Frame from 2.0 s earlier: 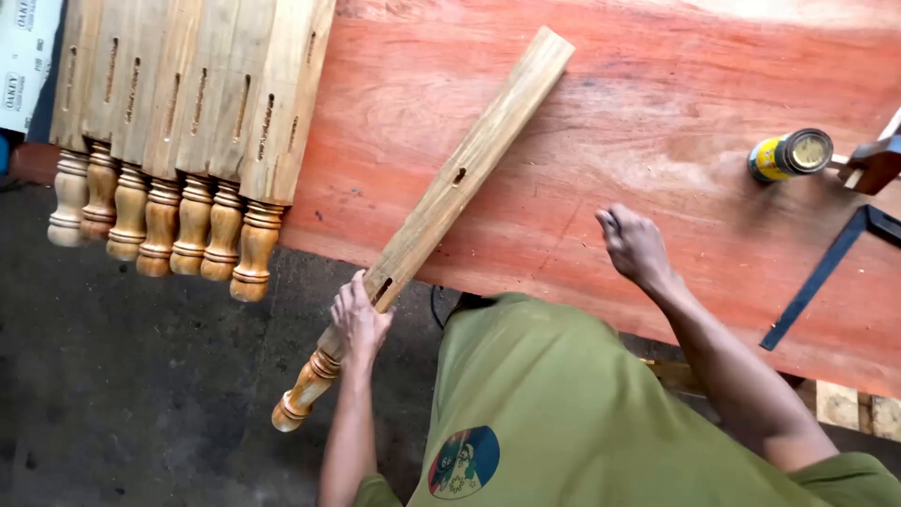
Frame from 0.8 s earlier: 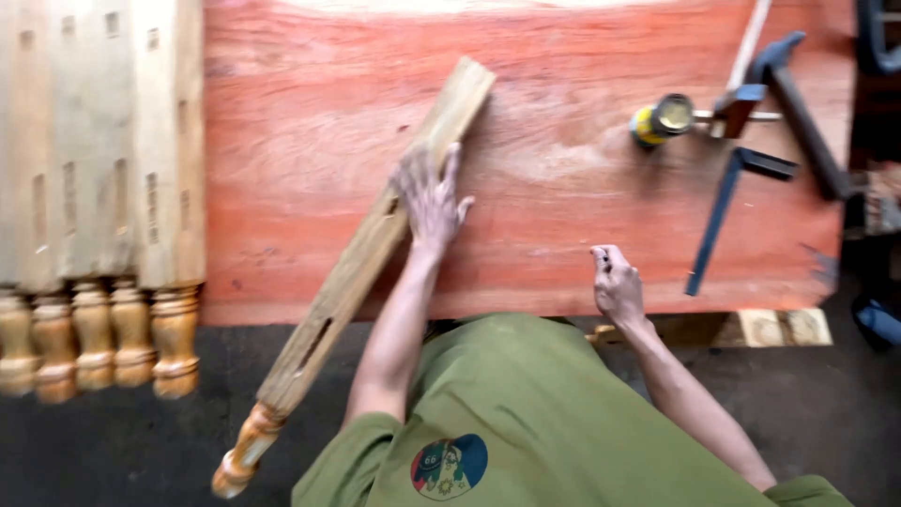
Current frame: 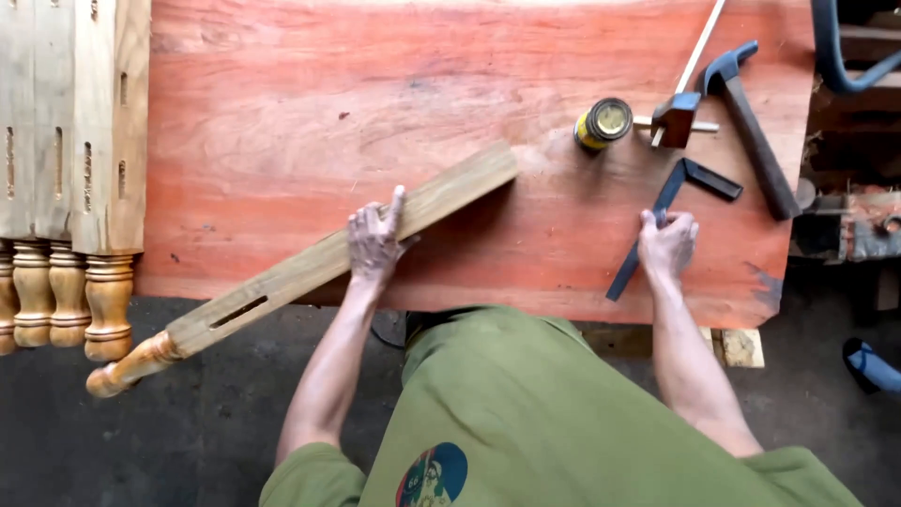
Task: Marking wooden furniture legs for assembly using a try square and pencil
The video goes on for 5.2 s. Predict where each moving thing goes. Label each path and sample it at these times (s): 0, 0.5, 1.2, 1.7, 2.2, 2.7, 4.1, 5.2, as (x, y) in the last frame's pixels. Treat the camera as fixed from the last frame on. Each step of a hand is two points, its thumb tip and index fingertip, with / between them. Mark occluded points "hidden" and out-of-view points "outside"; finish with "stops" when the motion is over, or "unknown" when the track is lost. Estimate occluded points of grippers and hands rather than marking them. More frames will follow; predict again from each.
wooden furniture leg with turned foot: (318, 263) (366, 279) (360, 275) stops
metal try square: (663, 201) (694, 243) (453, 317) (395, 284) (383, 279) (374, 284) (362, 292) (360, 292)
pencil: hidden hidden (473, 297) (504, 235) (483, 238) (469, 242) (466, 259) (500, 266)
left hand: (418, 238)/(401, 189) (520, 273)/(514, 224) (453, 319)/(446, 299) (397, 291)/(398, 274) (387, 281)/(389, 267) (384, 286)/(380, 271) (383, 288)/(383, 271) (387, 289)/(388, 269)
right hand: (647, 213)/(668, 222) (688, 243)/(704, 242) (476, 318)/(483, 305) (495, 247)/(499, 245) (475, 243)/(475, 235) (463, 246)/(458, 236) (456, 258)/(443, 245) (500, 240)/(485, 269)

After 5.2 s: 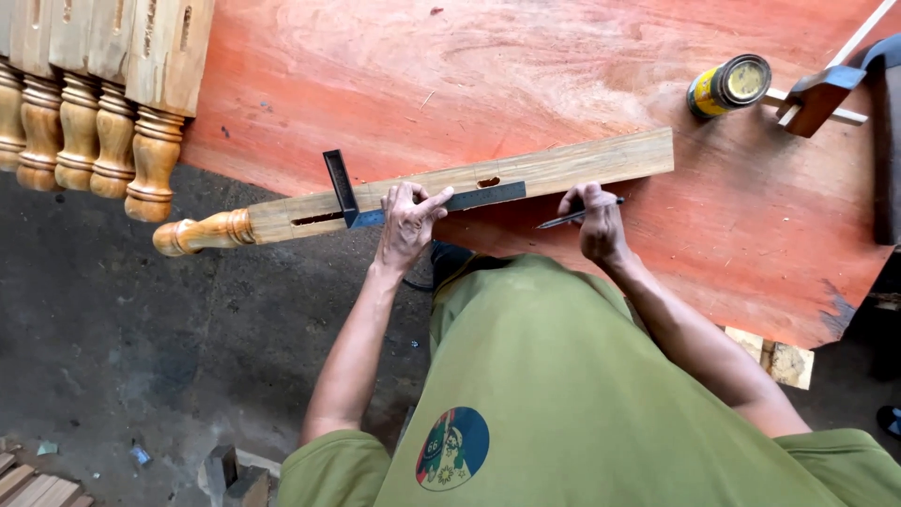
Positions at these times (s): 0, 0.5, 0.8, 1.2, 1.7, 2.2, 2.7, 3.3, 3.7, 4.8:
metal try square: (422, 206) (425, 206) (425, 205) (426, 205) (426, 205) (424, 203) (454, 156) (511, 146) (509, 136) (510, 137)
pencil: (579, 214) (569, 220) (563, 219) (563, 218) (562, 217) (563, 216) (616, 222) (543, 206) stops
left hand: (446, 212)/(453, 190) (446, 210)/(452, 189) (447, 210)/(453, 191) (447, 209)/(452, 190) (447, 210)/(452, 190) (446, 210)/(451, 191) (463, 158)/(466, 164) (529, 220)/(523, 159) (488, 222)/(517, 180) (488, 226)/(519, 180)
right hand: (590, 184)/(558, 214) (540, 205)/(544, 202) (538, 205)/(540, 206) (538, 203)/(540, 204) (536, 202)/(538, 203) (536, 200)/(539, 202) (598, 203)/(576, 216) (506, 209)/(506, 217) (512, 203)/(512, 210) (513, 201)/(512, 210)

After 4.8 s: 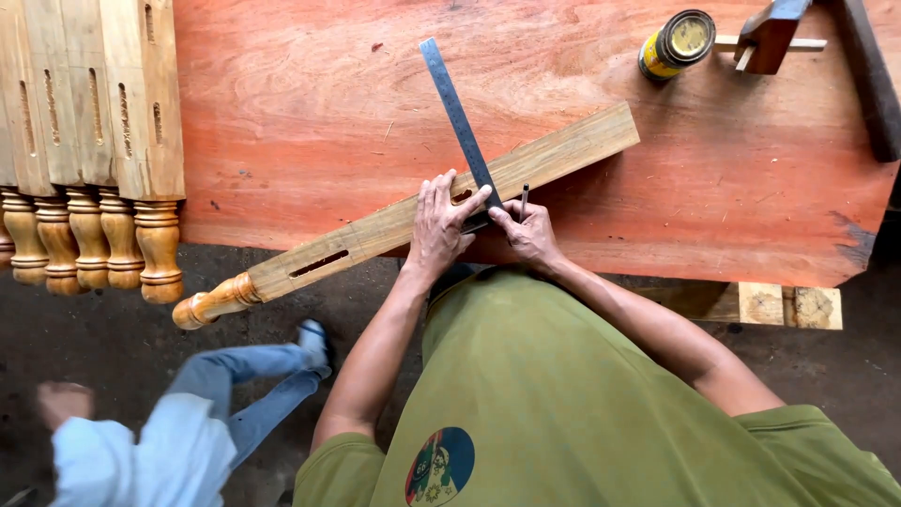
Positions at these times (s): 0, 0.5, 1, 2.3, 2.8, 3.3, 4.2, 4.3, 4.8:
wooden furniture leg with turned foot: (412, 217) (410, 217) (407, 220) (408, 219) (389, 213) (396, 203) (403, 196) (408, 194) (414, 182)
metal try square: (470, 149) (472, 149) (470, 148) (515, 147) (609, 128) (577, 138) (456, 149) (458, 150) (458, 140)
pencil: (524, 203) (564, 191) (527, 228) hidden hidden hidden (501, 203) (500, 208) (519, 149)
left hand: (472, 238)/(488, 189) (477, 234)/(487, 189) (477, 235)/(488, 189) (458, 240)/(429, 170) (436, 213)/(420, 163) (418, 220)/(405, 171) (410, 130)/(415, 138) (417, 130)/(422, 135) (436, 136)/(436, 115)
right hand: (489, 209)/(491, 217) (542, 202)/(533, 216) (517, 226)/(509, 217) (536, 199)/(531, 207) (615, 210)/(600, 209) (528, 247)/(559, 217) (488, 212)/(497, 217) (485, 214)/(494, 218) (522, 135)/(511, 152)

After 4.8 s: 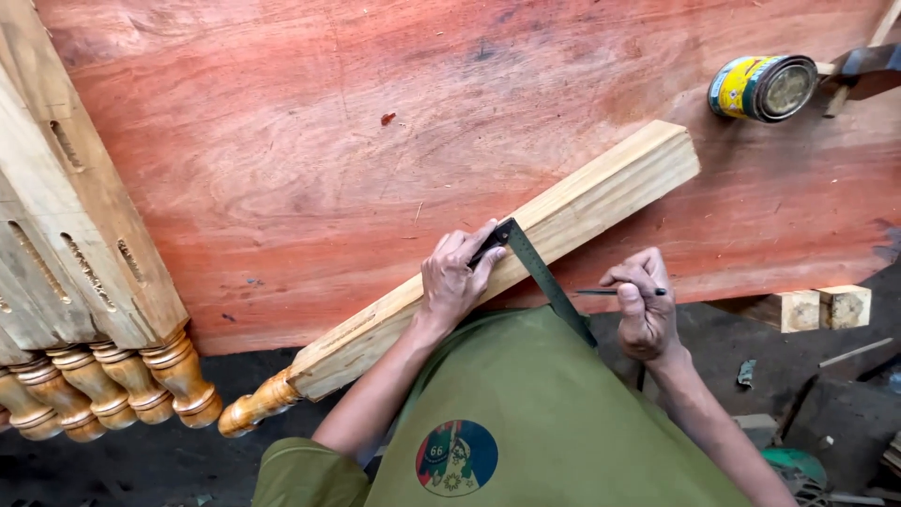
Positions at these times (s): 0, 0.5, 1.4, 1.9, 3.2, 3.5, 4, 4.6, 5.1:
wooden furniture leg with turned foot: (465, 273) (470, 271) (473, 270) (472, 270) (464, 316) (479, 325) (495, 342) (552, 443) (529, 393)
metal try square: (529, 256) (535, 254) (535, 253) (534, 252) (783, 373) (826, 369) (836, 367) (619, 386) (473, 443)
pencil: (619, 292) (581, 273) (574, 268) (572, 267) hidden hidden hidden hidden (754, 289)
left hand: (500, 252)/(495, 225) (506, 250)/(498, 222) (506, 248)/(498, 222) (507, 246)/(499, 222) (492, 324)/(452, 282) (473, 332)/(467, 300) (501, 331)/(496, 321) (610, 400)/(625, 397) (478, 456)/(482, 416)
right hand: (628, 285)/(602, 281) (577, 275)/(571, 260) (569, 270)/(562, 260) (565, 268)/(558, 258) (714, 382)/(713, 374) (755, 381)/(753, 372) (760, 384)/(756, 374) (632, 453)/(617, 442) (669, 269)/(671, 259)

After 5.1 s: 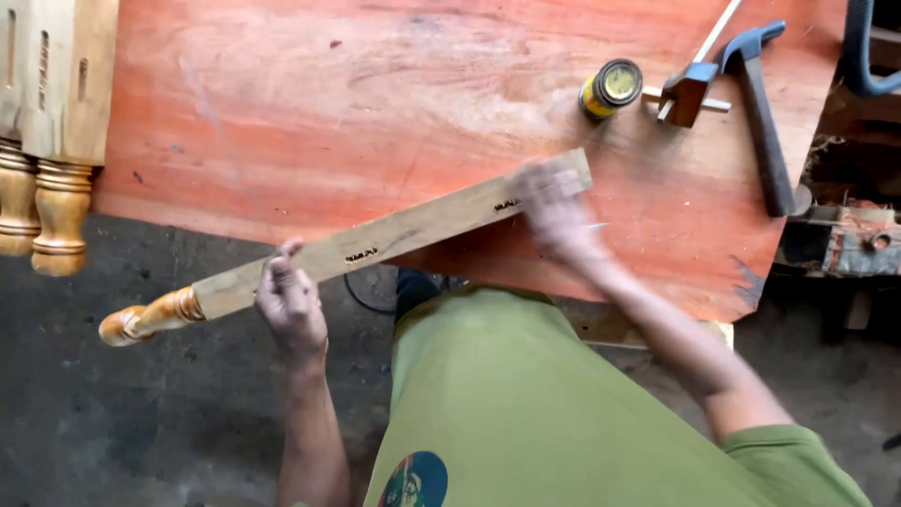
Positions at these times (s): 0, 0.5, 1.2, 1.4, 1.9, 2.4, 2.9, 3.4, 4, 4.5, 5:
metal try square: (279, 256) (402, 162) (425, 169) (433, 193) (487, 176) (487, 175) (484, 173) (470, 179) stops
pencil: (588, 227) (559, 216) (578, 190) (583, 183) (597, 164) (601, 164) (603, 156) (602, 157) (601, 159) (518, 192) (514, 210)
left hand: (276, 262)/(302, 245) (383, 219)/(377, 195) (389, 212)/(391, 176) (400, 215)/(412, 186) (453, 195)/(462, 177) (451, 197)/(459, 176) (458, 184)/(454, 161) (418, 193)/(409, 189) stops
right hand: (523, 203)/(518, 178) (511, 216)/(477, 182) (555, 219)/(540, 172) (679, 178)/(667, 159) (570, 157)/(584, 146) (572, 155)/(585, 145) (577, 144)/(585, 143) (577, 145)/(583, 144) (583, 143)/(586, 142) (518, 179)/(494, 189) (489, 196)/(493, 197)

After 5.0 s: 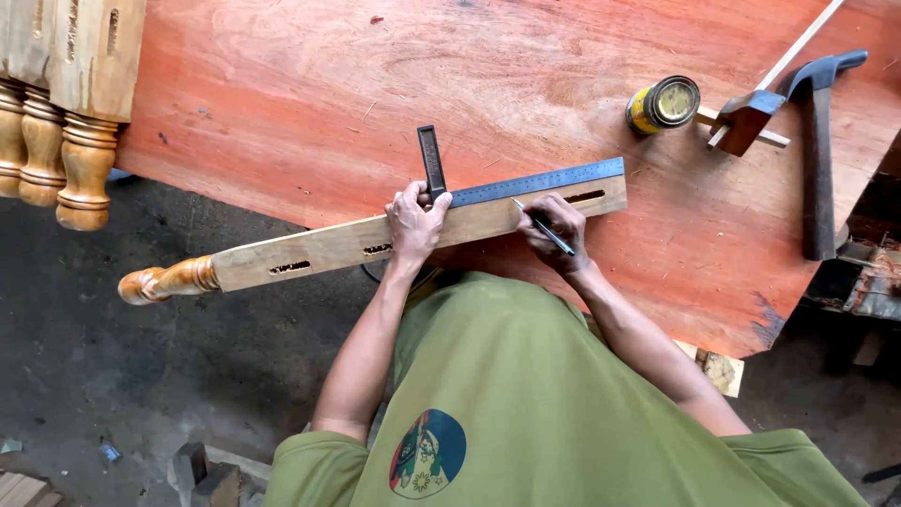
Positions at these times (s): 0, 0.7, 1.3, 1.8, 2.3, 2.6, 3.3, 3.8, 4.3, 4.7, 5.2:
metal try square: (504, 189) (503, 189) (502, 189) (503, 189) (501, 188) (476, 226) (507, 225) (510, 233) stops
pencil: (545, 228) (544, 227) (542, 226) (542, 227) (555, 226) (557, 288) (529, 293) (577, 267) (541, 230) stops
left hand: (449, 197)/(434, 192) (449, 198)/(433, 192) (449, 200)/(433, 194) (448, 199)/(433, 194) (444, 196)/(435, 189) (446, 208)/(433, 172) (499, 195)/(495, 173) stops
right hand: (520, 210)/(525, 212) (521, 208)/(525, 211) (522, 209)/(524, 212) (525, 211)/(525, 212) (535, 207)/(536, 206) (535, 267)/(543, 226) (521, 281)/(513, 286) (580, 264)/(563, 259) (536, 233)/(538, 218) (534, 234)/(532, 222) (537, 227)/(534, 218)

